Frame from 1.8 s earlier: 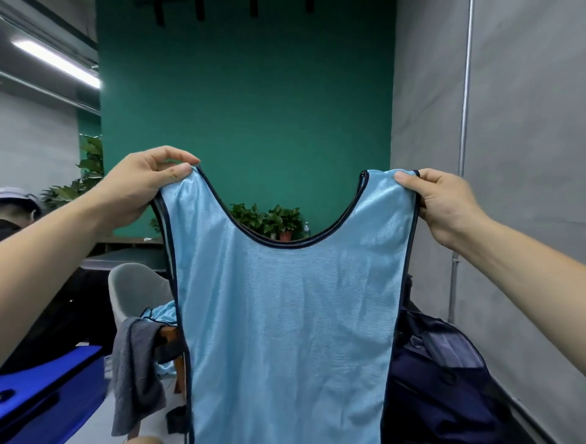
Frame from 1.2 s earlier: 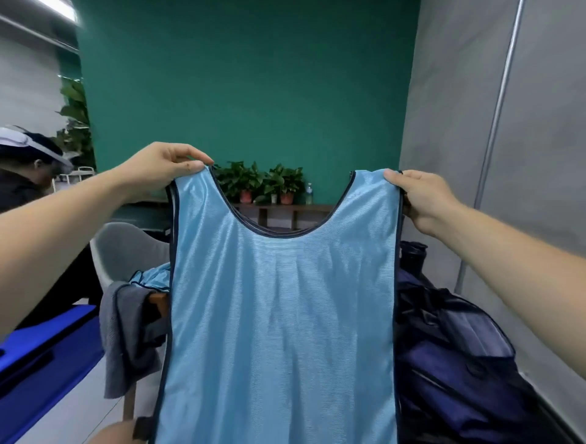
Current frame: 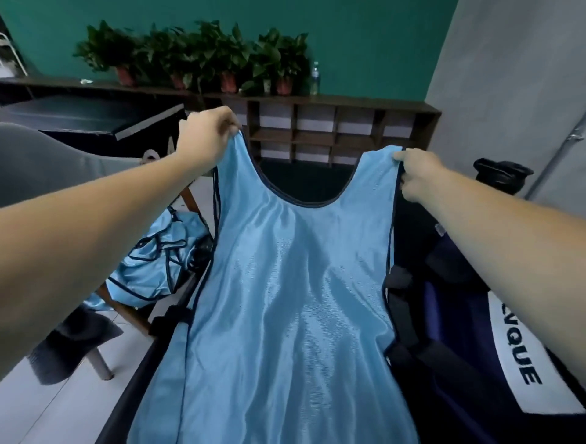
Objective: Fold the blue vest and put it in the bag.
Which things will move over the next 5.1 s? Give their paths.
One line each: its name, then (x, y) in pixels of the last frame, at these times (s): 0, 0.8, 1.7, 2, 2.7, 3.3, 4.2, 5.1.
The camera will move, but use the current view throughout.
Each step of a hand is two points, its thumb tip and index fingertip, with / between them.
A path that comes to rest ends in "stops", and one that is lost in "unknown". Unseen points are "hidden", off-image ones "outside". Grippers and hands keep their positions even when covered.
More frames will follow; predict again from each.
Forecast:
light blue vest with black trim: (288, 311) outside outside outside outside outside (274, 425) (323, 438)
purple duffel bag: (494, 339) (494, 339) (494, 339) (512, 358) (554, 369) outside outside outside
left hand: (232, 128)/(236, 131) (159, 301)/(169, 305) (288, 395)/(286, 399) (453, 365)/(451, 362) outside/(583, 361) outside/(582, 352) (206, 304)/(215, 299) (284, 284)/(299, 270)
right hand: (393, 160)/(393, 156) (409, 296)/(411, 293) outside outside outside outside (365, 312)/(362, 274) (445, 433)/(414, 343)

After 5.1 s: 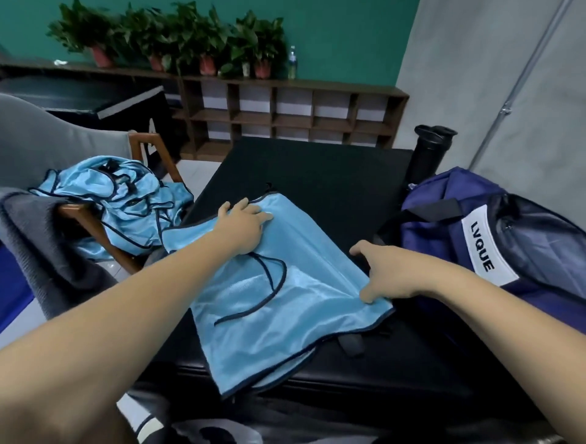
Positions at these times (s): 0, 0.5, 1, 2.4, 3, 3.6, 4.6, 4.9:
light blue vest with black trim: (279, 293) (312, 287) (322, 290) (303, 318) (309, 306) (306, 301) stops
left hand: (258, 222)/(271, 215) (321, 223)/(333, 214) (298, 333)/(296, 310) (245, 262)/(241, 265) (262, 242)/(262, 237) (256, 269)/(252, 269) (276, 245)/(271, 233) (254, 244)/(271, 244)
right hand: (366, 298)/(352, 251) (374, 313)/(371, 268) (382, 374)/(363, 330) (355, 258)/(357, 254) (362, 257)/(360, 248) (357, 252)/(362, 262) (349, 244)/(357, 258) (348, 244)/(357, 255)

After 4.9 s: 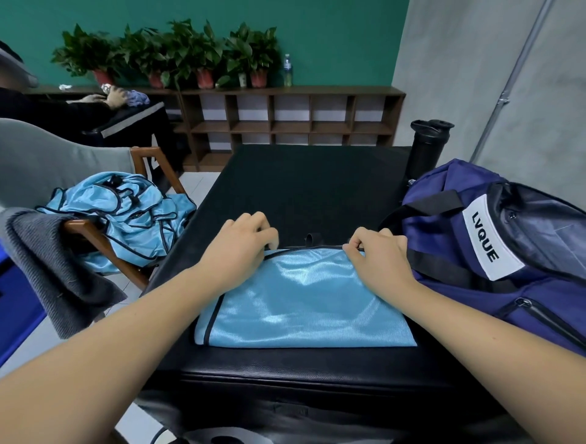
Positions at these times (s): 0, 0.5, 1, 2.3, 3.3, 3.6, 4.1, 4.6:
light blue vest with black trim: (306, 298) (314, 300) (290, 298) (276, 290) (302, 297) (305, 290) (305, 292) (309, 284)
left hand: (254, 248)/(271, 247) (293, 280)/(304, 274) (235, 247)/(230, 230) (243, 252)/(238, 236) (300, 276)/(303, 267) (305, 303)/(300, 292) (276, 344)/(289, 328) (289, 280)/(285, 281)
right hand: (348, 242)/(358, 253) (350, 246)/(352, 240) (324, 289)/(320, 273) (323, 300)/(320, 254) (331, 281)/(335, 250) (318, 306)/(308, 289) (327, 357)/(313, 309) (332, 295)/(343, 302)

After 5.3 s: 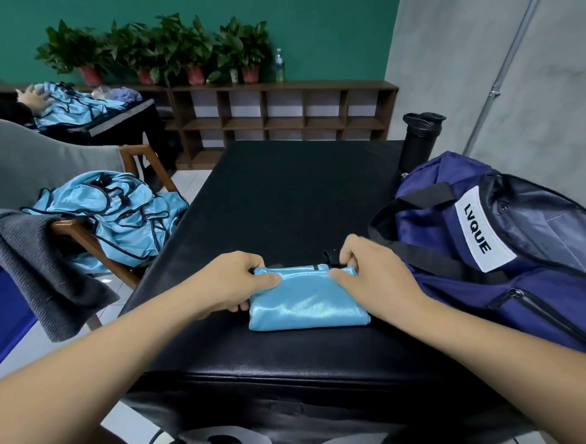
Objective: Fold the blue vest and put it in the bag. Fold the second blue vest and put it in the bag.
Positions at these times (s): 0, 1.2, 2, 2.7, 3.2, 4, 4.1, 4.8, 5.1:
light blue vest with black trim: (308, 298) (344, 312) outside (524, 238) (497, 232) (496, 226) stops
purple duffel bag: (494, 247) (494, 247) (494, 247) (529, 282) (541, 275) (541, 261) stops
light blue vest with black trim: hidden hidden hidden hidden hidden hidden hidden (83, 196) (62, 199)
left hand: (279, 276)/(257, 287) (283, 238)/(268, 261) (545, 188)/(548, 191) (531, 266)/(542, 241) (477, 243)/(501, 223) (374, 189)/(375, 184) (314, 196)/(316, 191) (62, 226)/(66, 212) (74, 235)/(73, 221)
right hand: (332, 270)/(351, 267) (329, 298)/(346, 281) (551, 205)/(559, 194) (537, 214)/(546, 206) (554, 182)/(564, 189) (435, 159)/(433, 153) (378, 165)/(378, 161) (122, 214)/(125, 214) (91, 207)/(95, 202)

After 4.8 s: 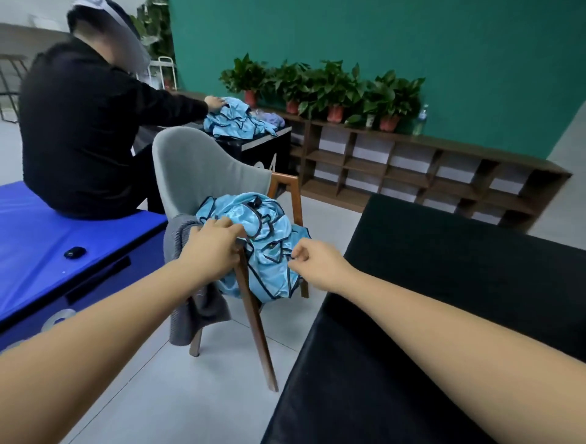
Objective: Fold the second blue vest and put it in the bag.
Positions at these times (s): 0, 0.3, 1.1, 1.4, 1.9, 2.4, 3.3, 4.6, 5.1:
light blue vest with black trim: (261, 229) (238, 223) (192, 251) (159, 270) (114, 273) (158, 206) outside outside outside
left hand: (236, 253)/(241, 239) (235, 260)/(237, 244) (194, 311)/(192, 296) (151, 357)/(157, 332) (146, 364)/(146, 339) (164, 305)/(113, 251) (450, 275)/(467, 290) (504, 404)/(493, 397) (421, 386)/(432, 393)
right hand: (292, 262)/(293, 261) (256, 236)/(259, 232) (223, 240)/(227, 246) (206, 215)/(207, 227) (185, 166)/(190, 188) outside/(297, 28) outside outside outside

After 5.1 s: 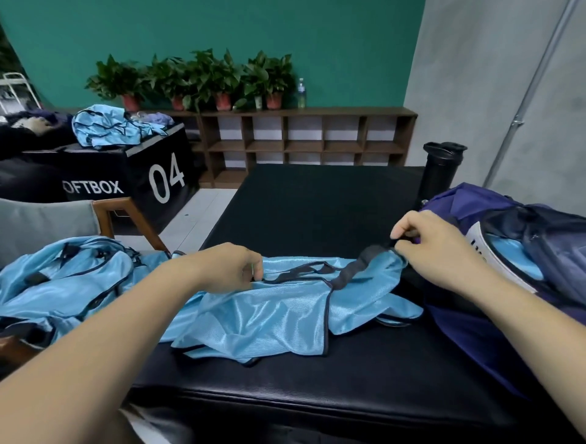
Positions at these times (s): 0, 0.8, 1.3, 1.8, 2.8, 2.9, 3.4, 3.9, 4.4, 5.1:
light blue vest with black trim: (284, 311) (295, 316) (309, 318) (315, 332) (300, 324) (303, 323) (305, 328) (288, 350) (291, 364) (231, 257)
left hand: (250, 282)/(258, 283) (291, 291)/(295, 275) (286, 260)/(293, 260) (311, 312)/(347, 303) (248, 275)/(236, 274) (237, 262)/(224, 266) (219, 248)/(221, 255) (174, 335)/(176, 336) (165, 277)/(178, 280) outside
right hand: (400, 246)/(393, 243) (361, 286)/(366, 284) (370, 271)/(372, 275) (339, 296)/(343, 305) (329, 303)/(352, 316) (345, 271)/(370, 287) (367, 316)/(368, 328) (395, 357)/(373, 349) (364, 326)/(350, 333) outside

